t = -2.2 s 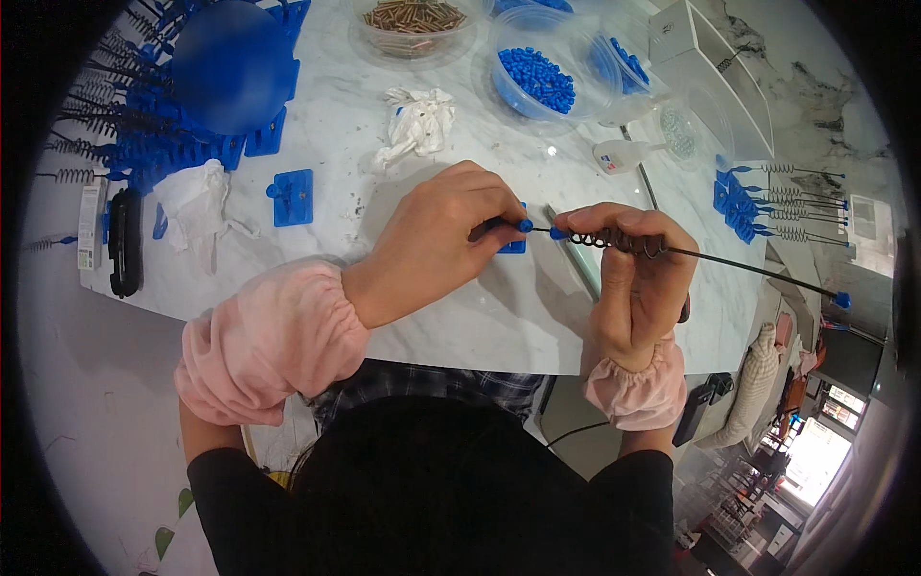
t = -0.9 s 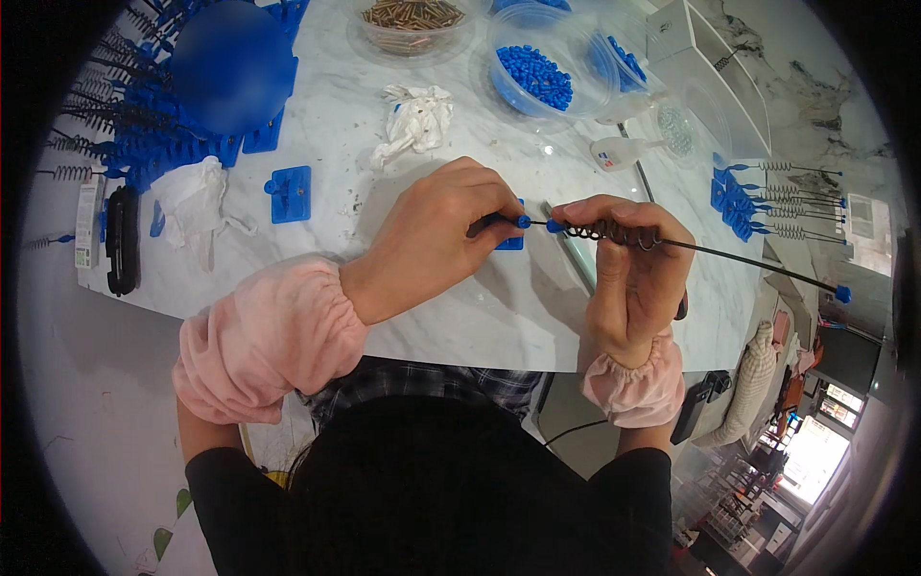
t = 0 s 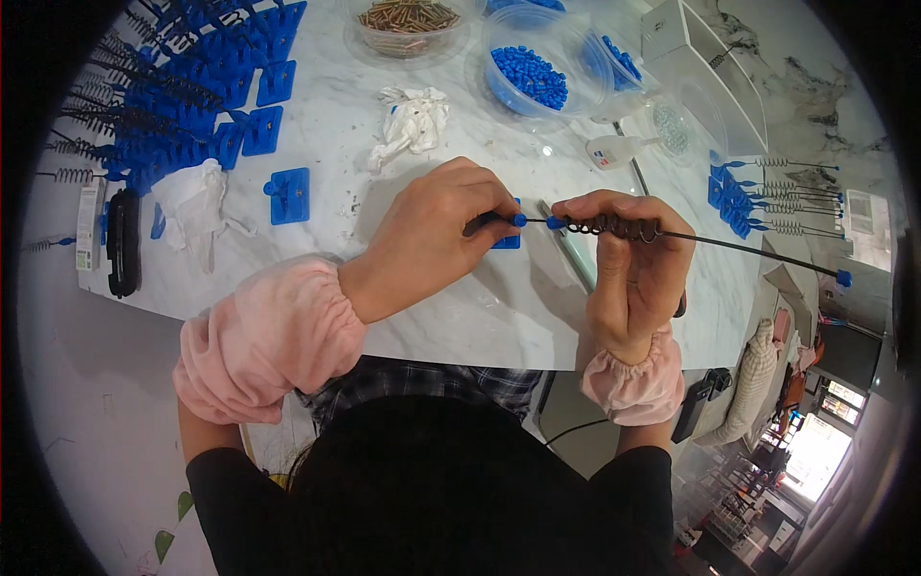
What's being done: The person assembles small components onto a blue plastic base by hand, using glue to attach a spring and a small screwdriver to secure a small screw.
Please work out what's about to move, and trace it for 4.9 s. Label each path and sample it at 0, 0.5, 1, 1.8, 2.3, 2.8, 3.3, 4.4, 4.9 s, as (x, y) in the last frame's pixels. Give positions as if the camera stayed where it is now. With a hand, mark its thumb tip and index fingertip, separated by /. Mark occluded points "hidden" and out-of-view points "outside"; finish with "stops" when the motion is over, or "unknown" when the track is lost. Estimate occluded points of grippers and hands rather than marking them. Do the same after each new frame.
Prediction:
black spring rod with blue ends: (662, 232) (678, 226) (679, 231) (679, 229) (678, 224) (682, 225) (683, 223) (689, 237) (685, 238)
crumpled white stained tissue: (412, 122) (412, 122) (412, 122) (412, 122) (411, 126) (444, 143) (491, 148) (545, 184) (545, 181)
left hand: (499, 228)/(509, 215) (503, 229)/(513, 212) (481, 230)/(504, 192) (383, 145)/(421, 105) (396, 133)/(387, 89) (431, 150)/(419, 127) (485, 176)/(479, 137) (493, 198)/(523, 180) (490, 197)/(524, 176)
right hand: (592, 230)/(614, 198) (611, 224)/(633, 193) (615, 229)/(636, 197) (616, 226)/(638, 195) (616, 223)/(635, 192) (623, 223)/(643, 192) (626, 222)/(649, 191) (633, 240)/(649, 198) (639, 249)/(657, 202)

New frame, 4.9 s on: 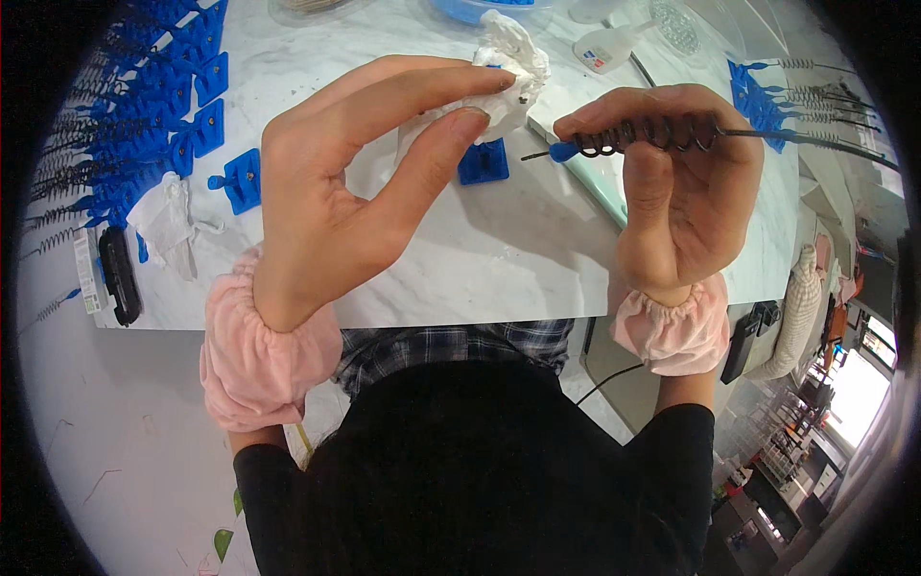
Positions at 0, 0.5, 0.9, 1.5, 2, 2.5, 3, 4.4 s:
right hand: (655, 152)/(667, 87) (644, 136)/(654, 75) (652, 145)/(663, 85) (645, 148)/(663, 93) (650, 151)/(665, 95) stops

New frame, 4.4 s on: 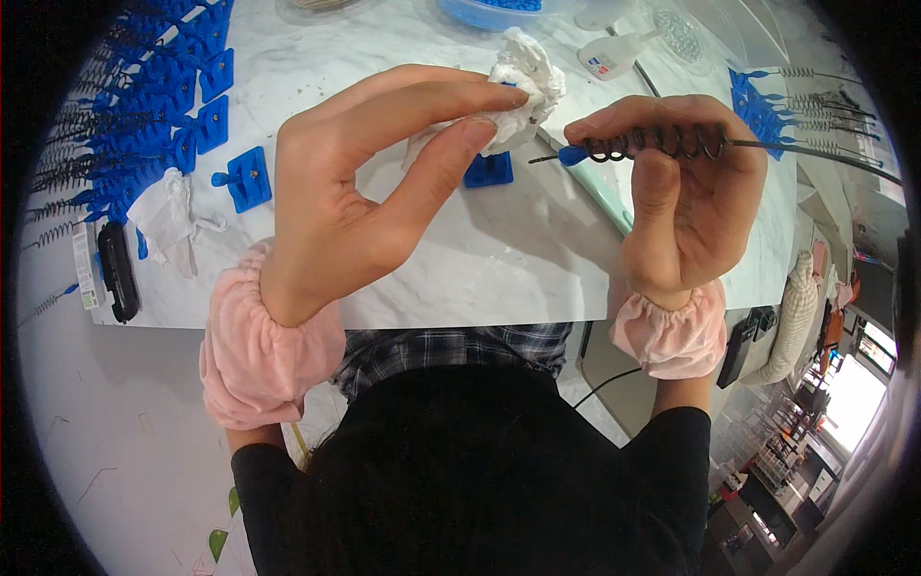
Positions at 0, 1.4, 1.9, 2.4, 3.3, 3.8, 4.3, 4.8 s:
black spring rod with blue ends: (725, 143) (686, 121) (655, 112) (602, 47) (505, 14) (496, 10) (493, 5) (489, 12)
crumpled white stained tissue: (515, 94) (394, 71) (410, 31) stops
blue square plastic base: (489, 168) (489, 168) (489, 156) (493, 137) (490, 135) (484, 138) stops
left hand: (456, 128)/(496, 101) (390, 83)/(404, 42) (495, 165)/(499, 128) (485, 135)/(484, 113) (471, 126)/(460, 109) (464, 123)/(457, 107) stops
right hand: (659, 156)/(667, 96) (594, 128)/(618, 85) (570, 127)/(594, 85) (549, 87)/(563, 40) (508, 81)/(518, 29) (497, 81)/(514, 25) (496, 76)/(503, 30) (494, 83)/(502, 31)

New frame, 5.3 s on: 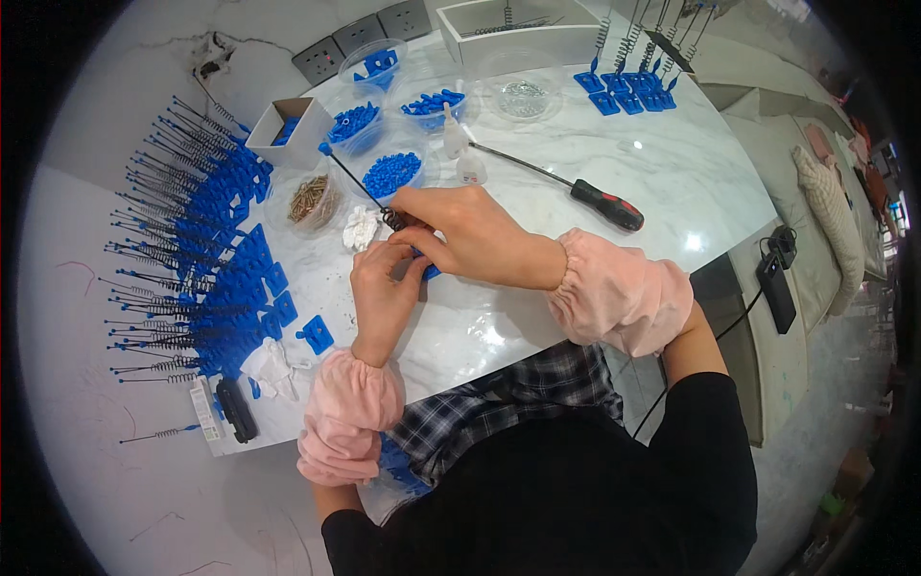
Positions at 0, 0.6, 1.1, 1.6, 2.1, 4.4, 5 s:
black spring rod with blue ends: (383, 210) (400, 201) (408, 198) (410, 195) (414, 193) (426, 184) (425, 185)
right hand: (404, 240)/(396, 214) (410, 236)/(413, 216) (411, 233)/(417, 214) (408, 231)/(418, 212) (409, 231)/(417, 212) (416, 226)/(427, 209) (416, 226)/(425, 210)

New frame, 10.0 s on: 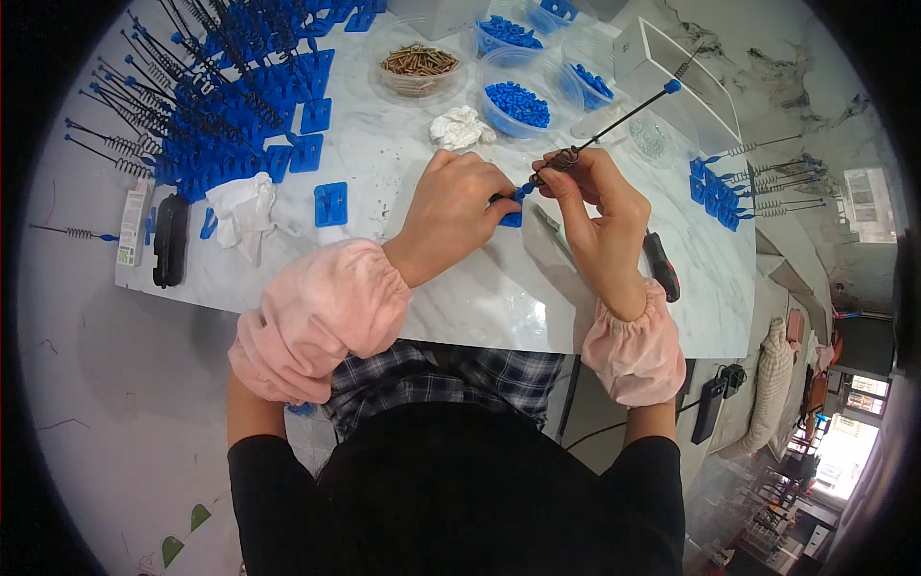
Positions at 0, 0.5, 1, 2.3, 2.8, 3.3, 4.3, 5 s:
right hand: (548, 174)/(555, 163) (546, 175)/(557, 166) (544, 174)/(557, 165) (540, 192)/(539, 169) stops

